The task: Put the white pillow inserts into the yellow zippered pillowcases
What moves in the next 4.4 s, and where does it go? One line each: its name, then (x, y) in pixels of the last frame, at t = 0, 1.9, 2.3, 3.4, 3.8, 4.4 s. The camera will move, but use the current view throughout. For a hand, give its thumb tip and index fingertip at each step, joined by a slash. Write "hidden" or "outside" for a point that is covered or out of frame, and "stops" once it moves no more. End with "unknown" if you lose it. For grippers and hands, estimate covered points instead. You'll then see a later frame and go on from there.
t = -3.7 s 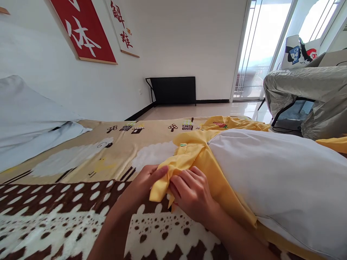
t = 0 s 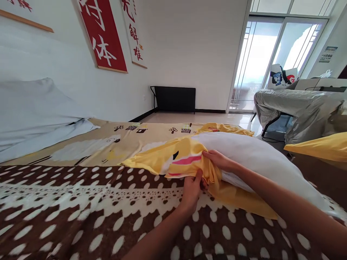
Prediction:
yellow cartoon-print pillowcase: (183, 160) (171, 168) (177, 165) (178, 168) (174, 160) (176, 135)
white pillow insert: (255, 162) (255, 162) (255, 162) (240, 173) (237, 186) (251, 142)
left hand: (202, 164)/(202, 177) (172, 182)/(168, 178) (194, 177)/(193, 191) (165, 136)/(160, 139) (158, 129)/(152, 130) (152, 132)/(153, 126)
right hand: (200, 149)/(201, 159) (174, 154)/(180, 152) (199, 151)/(204, 152) (209, 151)/(206, 150) (211, 140)/(212, 137) (226, 135)/(236, 130)

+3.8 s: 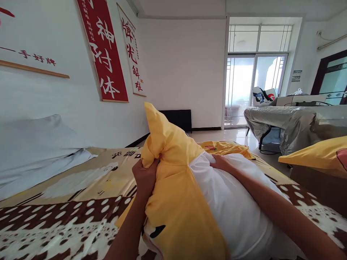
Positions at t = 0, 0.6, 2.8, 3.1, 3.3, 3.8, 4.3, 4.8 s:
yellow cartoon-print pillowcase: (175, 184) (176, 159) hidden (174, 164) (180, 160) (179, 160) stops
white pillow insert: (239, 206) (237, 158) hidden (221, 164) (226, 166) (221, 164) stops
right hand: (208, 161)/(209, 157) (218, 156)/(227, 150) (175, 168)/(175, 172) (167, 170)/(169, 171) (174, 172)/(172, 172) (170, 176)/(171, 182) (172, 166)/(171, 168) (171, 167)/(170, 169)

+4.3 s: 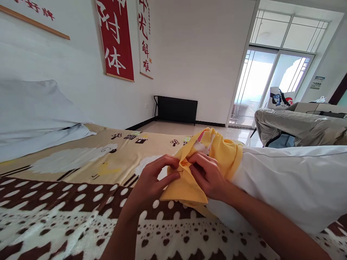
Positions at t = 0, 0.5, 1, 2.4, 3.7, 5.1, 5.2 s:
yellow cartoon-print pillowcase: (196, 159) (196, 157) (197, 158) (202, 156) (197, 157) (186, 170) (189, 168)
left hand: (179, 173)/(179, 167) (177, 173)/(179, 170) (177, 175)/(177, 176) (177, 169)/(177, 167) (168, 169)/(166, 172) (162, 161)/(155, 162) (156, 159)/(148, 162)
right hand: (191, 166)/(189, 170) (188, 167)/(187, 169) (183, 174)/(185, 178) (184, 168)/(189, 174) (176, 172)/(175, 176) (193, 151)/(183, 152) (215, 132)/(207, 128)

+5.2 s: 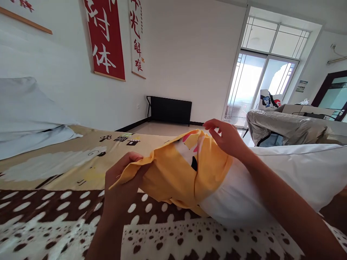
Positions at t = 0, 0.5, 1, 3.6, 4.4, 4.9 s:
yellow cartoon-print pillowcase: (183, 170) (195, 156) (190, 134) (178, 194) (199, 212) (204, 209)
white pillow insert: (266, 184) (291, 188) (262, 187) (283, 209) (283, 198) (283, 198)
left hand: (150, 161)/(141, 165) (160, 115)/(150, 118) unknown
right hand: (209, 133)/(201, 129) (229, 148)/(231, 151) (287, 117)/(281, 128) (257, 140)/(257, 133) (214, 191)/(217, 187) (232, 205)/(225, 201)

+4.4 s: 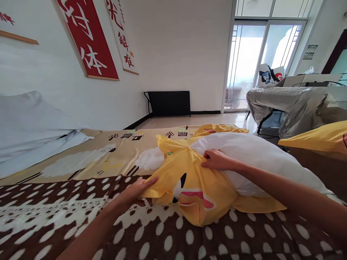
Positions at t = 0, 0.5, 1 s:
left hand: (161, 178)/(157, 190) (152, 158)/(150, 156) unknown
right hand: (202, 165)/(205, 162) (210, 171)/(208, 170) (221, 164)/(224, 165)

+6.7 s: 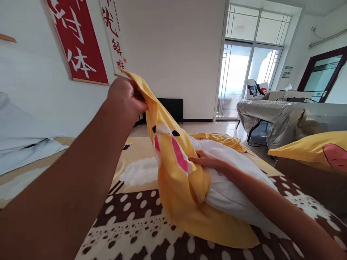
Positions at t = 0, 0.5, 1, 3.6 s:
yellow cartoon-print pillowcase: hidden (145, 190) (150, 198) (189, 158)
white pillow insert: (233, 182) (220, 182) (211, 171) (235, 182)
right hand: (187, 159)/(190, 163) (224, 177)/(219, 165) (199, 184)/(190, 180) (194, 177)/(195, 175)

